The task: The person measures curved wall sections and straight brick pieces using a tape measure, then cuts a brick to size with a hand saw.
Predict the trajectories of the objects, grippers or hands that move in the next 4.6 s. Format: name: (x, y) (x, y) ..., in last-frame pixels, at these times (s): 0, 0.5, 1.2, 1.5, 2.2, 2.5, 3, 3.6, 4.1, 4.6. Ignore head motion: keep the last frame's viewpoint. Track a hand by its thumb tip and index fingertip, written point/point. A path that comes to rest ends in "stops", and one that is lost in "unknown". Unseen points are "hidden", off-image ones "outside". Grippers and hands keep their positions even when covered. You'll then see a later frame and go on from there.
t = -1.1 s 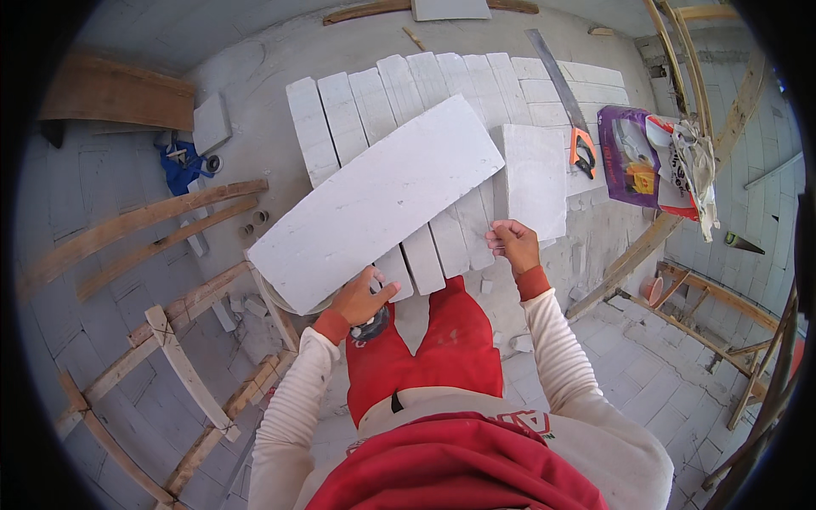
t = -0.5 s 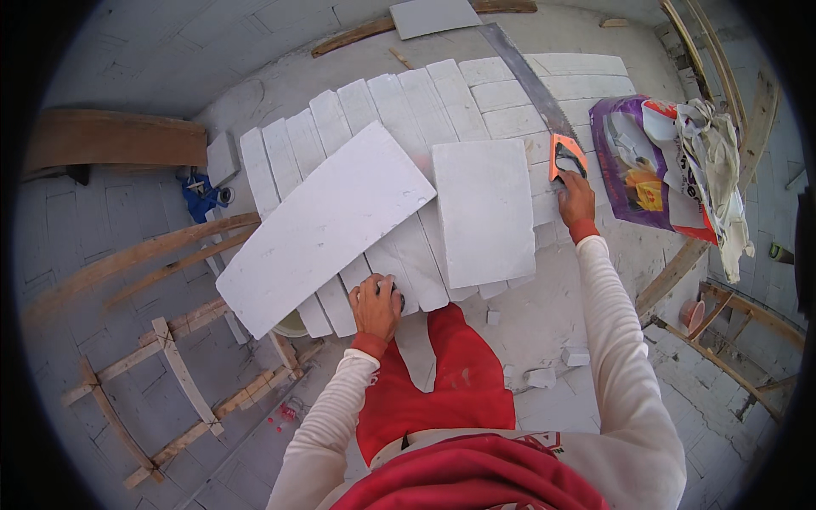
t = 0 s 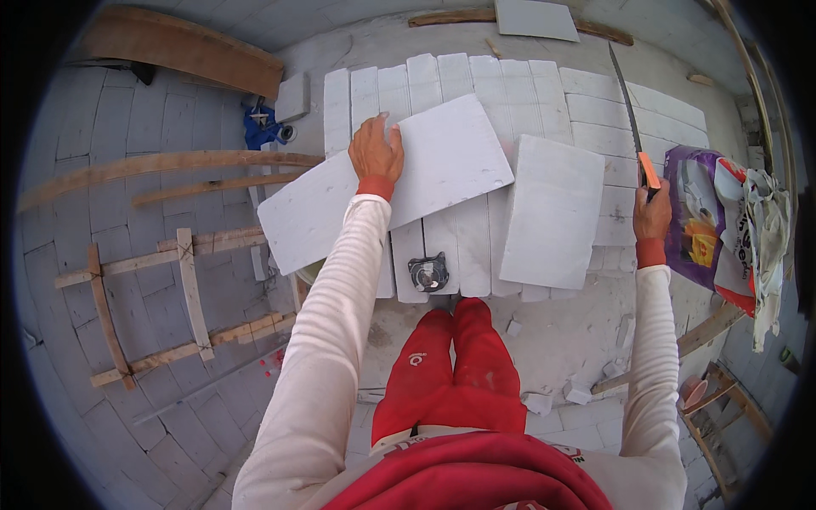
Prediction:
hand saw with orange handle: (636, 138) (454, 169) (437, 179) (440, 208) (451, 207) (451, 232) (452, 223) (464, 247) (461, 233) (458, 220)
left hand: (394, 129)/(387, 118) (421, 116)/(406, 122) (419, 113)/(408, 120) (413, 113)/(401, 117) (409, 110)/(401, 117) (409, 112)/(401, 121) (408, 110)/(398, 118) (405, 112)/(397, 115) stops
right hand: (639, 185)/(649, 179) (486, 235)/(495, 228) (458, 234)/(468, 226) (472, 270)/(481, 266) (477, 267)/(481, 264) (490, 304)/(495, 305) (487, 295)/(492, 297) (504, 323)/(509, 324) (493, 301)/(497, 301) (488, 288)/(491, 288)

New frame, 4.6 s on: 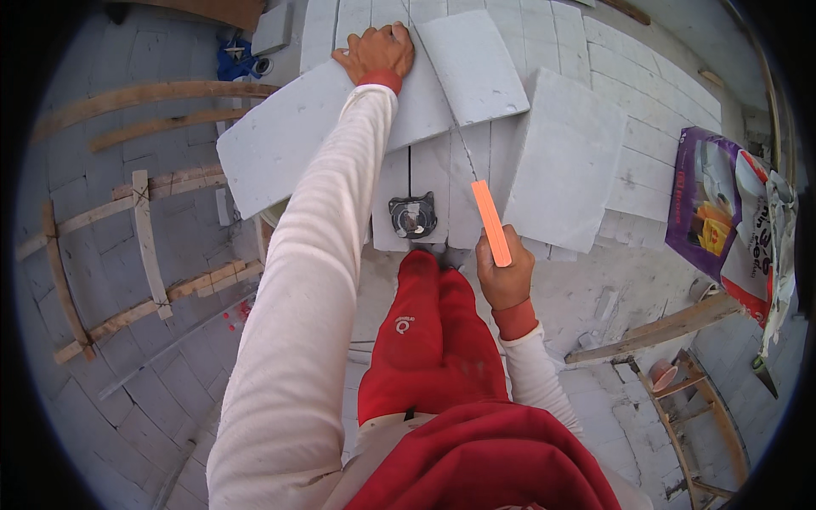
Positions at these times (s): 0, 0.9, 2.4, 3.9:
hand saw with orange handle: (464, 148) (460, 127) (453, 96) (490, 162)
long white aerated concrete brick: (375, 110) (367, 105) (372, 102) (353, 126)
left hand: (393, 26)/(392, 37) (385, 151)/(403, 83) (405, 89)/(379, 41) (408, 103)/(371, 38)
right hand: (486, 239)/(490, 240) (490, 231)/(496, 233) (478, 159)/(486, 130) (538, 280)/(545, 238)

